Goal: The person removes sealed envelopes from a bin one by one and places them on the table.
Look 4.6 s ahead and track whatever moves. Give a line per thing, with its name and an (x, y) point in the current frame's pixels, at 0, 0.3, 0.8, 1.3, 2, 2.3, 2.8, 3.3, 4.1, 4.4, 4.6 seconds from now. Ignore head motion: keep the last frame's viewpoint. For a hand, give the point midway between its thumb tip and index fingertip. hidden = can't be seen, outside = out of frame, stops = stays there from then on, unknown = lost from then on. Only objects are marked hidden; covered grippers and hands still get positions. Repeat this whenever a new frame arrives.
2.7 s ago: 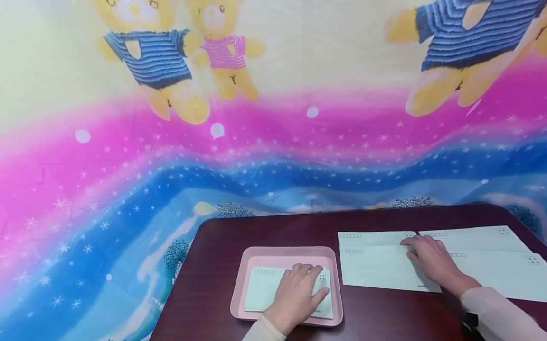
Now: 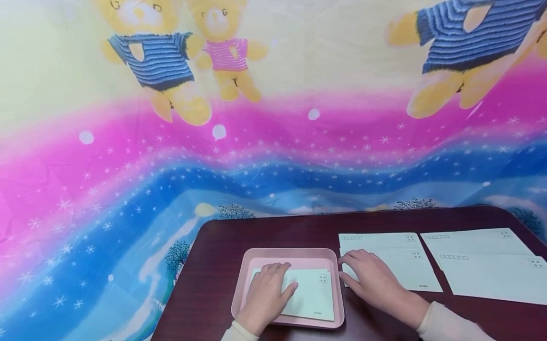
pale green envelope: (291, 294) (291, 294) (291, 294) (291, 294) (290, 294) (292, 292) (296, 286) (296, 280) (295, 271) (297, 268) (298, 266)
left hand: (295, 275) (291, 275) (284, 276) (279, 275) (278, 274) (277, 273) (277, 272) (274, 272) (270, 268) (268, 266) (268, 264)
right hand: (341, 271) (333, 276) (319, 283) (312, 283) (310, 285) (312, 280) (315, 272) (314, 263) (313, 260) (315, 256) (317, 255)

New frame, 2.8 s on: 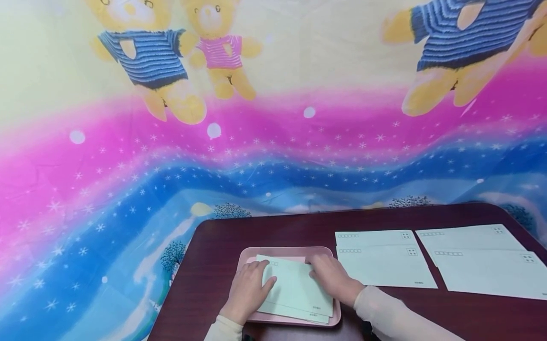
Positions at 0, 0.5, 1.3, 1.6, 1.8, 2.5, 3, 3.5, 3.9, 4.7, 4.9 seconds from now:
pale green envelope: (292, 285) (293, 279) (291, 270) (293, 267) (295, 265) (301, 260) (311, 261) (322, 263) (332, 264) (370, 273) (381, 277)
left hand: (274, 271) (271, 271) (266, 267) (264, 265) (264, 263) (265, 261) (264, 262) (271, 264) (279, 266) (300, 274) (306, 277)
right hand: (311, 271) (310, 262) (309, 258) (311, 255) (313, 254) (324, 250) (336, 250) (350, 253) (362, 257) (404, 269) (415, 272)

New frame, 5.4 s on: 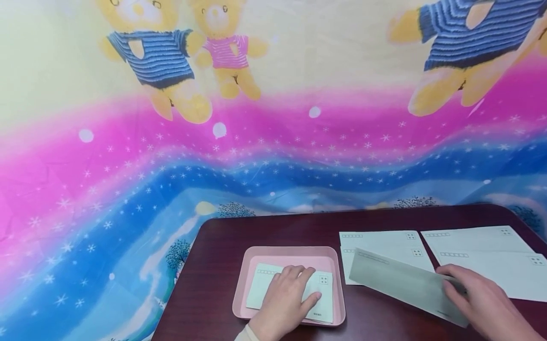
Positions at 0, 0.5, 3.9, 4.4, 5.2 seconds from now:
pale green envelope: (407, 286) (429, 296) hidden hidden (501, 296)
left hand: (320, 282) (330, 289) (380, 315) (379, 312) (365, 301)
right hand: (442, 281) (463, 290) unknown

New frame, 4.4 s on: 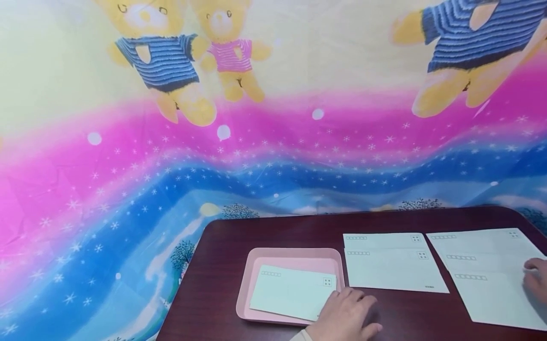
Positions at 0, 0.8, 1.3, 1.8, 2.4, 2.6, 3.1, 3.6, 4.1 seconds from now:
left hand: (383, 315) (369, 303) (357, 297) (347, 293) (335, 292) (331, 292) (322, 290) (312, 288) (302, 287)

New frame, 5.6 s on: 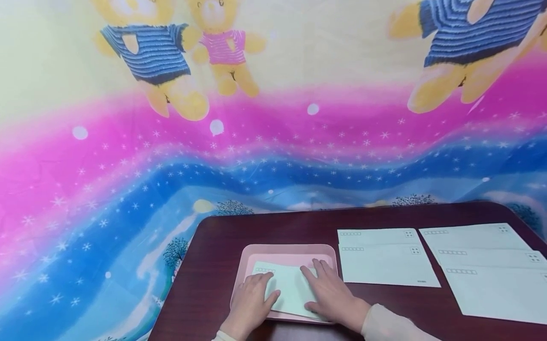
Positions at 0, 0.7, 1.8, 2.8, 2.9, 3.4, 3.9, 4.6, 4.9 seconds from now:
pale green envelope: (289, 290) (290, 289) (292, 282) (292, 273) (292, 273) (292, 269) (293, 266) (299, 264) (304, 265)
left hand: (278, 284) (277, 283) (273, 281) (269, 274) (268, 273) (267, 271) (267, 270) stops
right hand: (306, 288) (308, 277) (310, 268) (308, 261) (308, 260) (310, 256) (311, 253) (321, 252) (326, 253)

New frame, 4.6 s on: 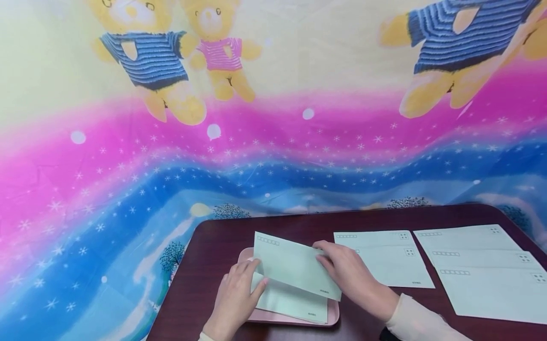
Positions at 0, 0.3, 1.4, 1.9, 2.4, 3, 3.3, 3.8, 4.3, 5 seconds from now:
pale green envelope: (296, 265) (300, 266) (322, 272) (334, 273) (345, 277) (360, 277) (371, 280) (390, 286) (401, 294) (401, 298)
left hand: (266, 271) (268, 272) (277, 277) (282, 278) (290, 280) (300, 284) (306, 286) (311, 288) (318, 292) (327, 295)
right hand: (317, 254) (322, 255) (347, 261) (360, 264) (372, 267) (390, 268) (402, 271) (420, 275) (429, 281) (427, 284)

